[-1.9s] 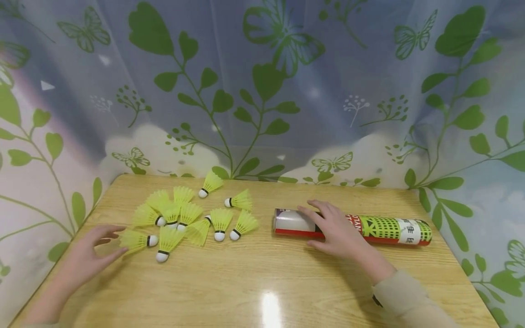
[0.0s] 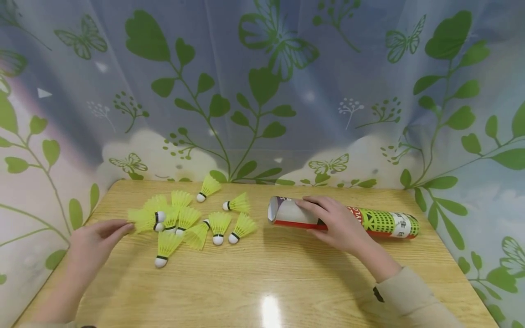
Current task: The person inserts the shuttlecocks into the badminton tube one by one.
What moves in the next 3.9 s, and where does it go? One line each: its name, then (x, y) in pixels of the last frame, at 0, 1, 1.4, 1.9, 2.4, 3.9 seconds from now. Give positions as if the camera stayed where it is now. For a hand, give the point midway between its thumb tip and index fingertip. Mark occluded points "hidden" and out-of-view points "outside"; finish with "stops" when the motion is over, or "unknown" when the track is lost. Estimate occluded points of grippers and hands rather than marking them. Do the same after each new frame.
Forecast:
yellow shuttlecock: (145, 220) (230, 192) (256, 194) (271, 199) (273, 200) (267, 205)
left hand: (140, 221) (218, 194) (242, 194) (263, 199) (275, 205) (247, 203)

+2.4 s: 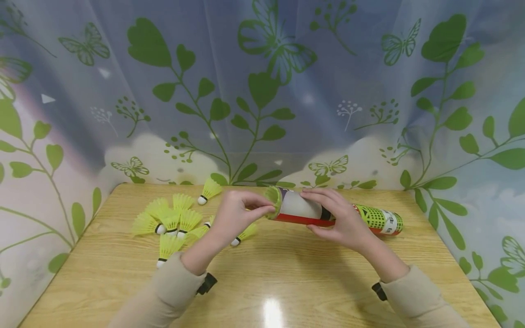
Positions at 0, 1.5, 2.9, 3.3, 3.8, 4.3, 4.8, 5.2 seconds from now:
yellow shuttlecock: (167, 250) (167, 250) (167, 250) (167, 250) (169, 249) (170, 250) (173, 234) (187, 221)
left hand: (275, 206) (248, 204) (174, 222) (174, 227) (170, 234) (170, 236) (168, 226) (181, 213)

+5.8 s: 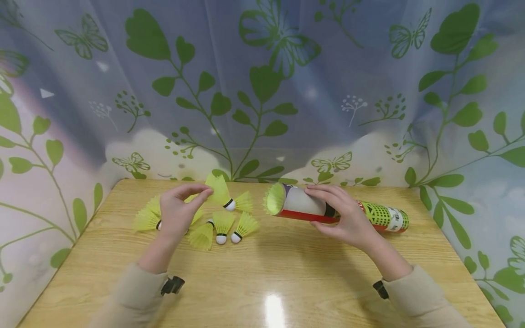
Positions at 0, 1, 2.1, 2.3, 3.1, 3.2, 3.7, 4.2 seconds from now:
yellow shuttlecock: (220, 192) (271, 187) (276, 193) stops
left hand: (213, 188) (259, 184) (278, 202) (279, 203) (269, 200) (265, 200) (231, 198) (207, 212)

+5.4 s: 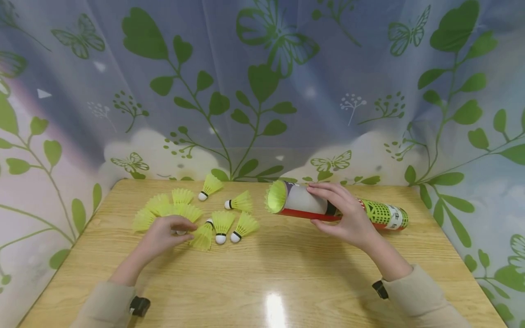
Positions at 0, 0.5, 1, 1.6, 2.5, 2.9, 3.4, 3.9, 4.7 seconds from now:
yellow shuttlecock: (203, 234) (197, 234) (193, 228) (206, 209) (249, 188) (264, 189) (268, 199) stops
left hand: (199, 229) (196, 222) (194, 211) (201, 193) (236, 174) (254, 174) (264, 183) (269, 187) (267, 187)

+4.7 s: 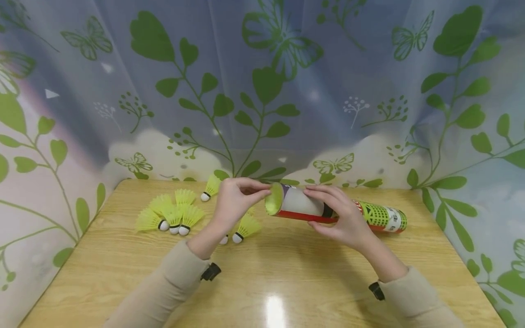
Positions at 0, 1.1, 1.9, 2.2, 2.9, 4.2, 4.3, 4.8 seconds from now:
left hand: (270, 188) (209, 191) (165, 204) (157, 208) (144, 212) (145, 220) (142, 219) (137, 211)

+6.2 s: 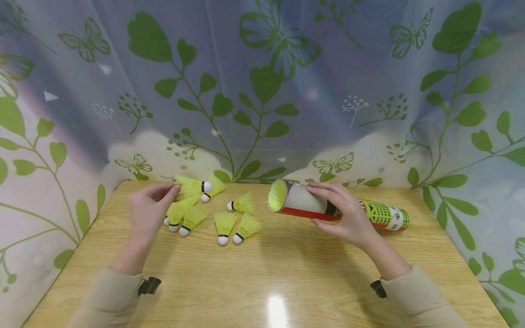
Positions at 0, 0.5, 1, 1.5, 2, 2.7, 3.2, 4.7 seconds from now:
yellow shuttlecock: (192, 187) (226, 187) (257, 189) (273, 194) (275, 196) stops
left hand: (184, 184) (215, 184) (244, 186) (265, 192) (274, 196) (280, 198) (279, 199) (184, 189)

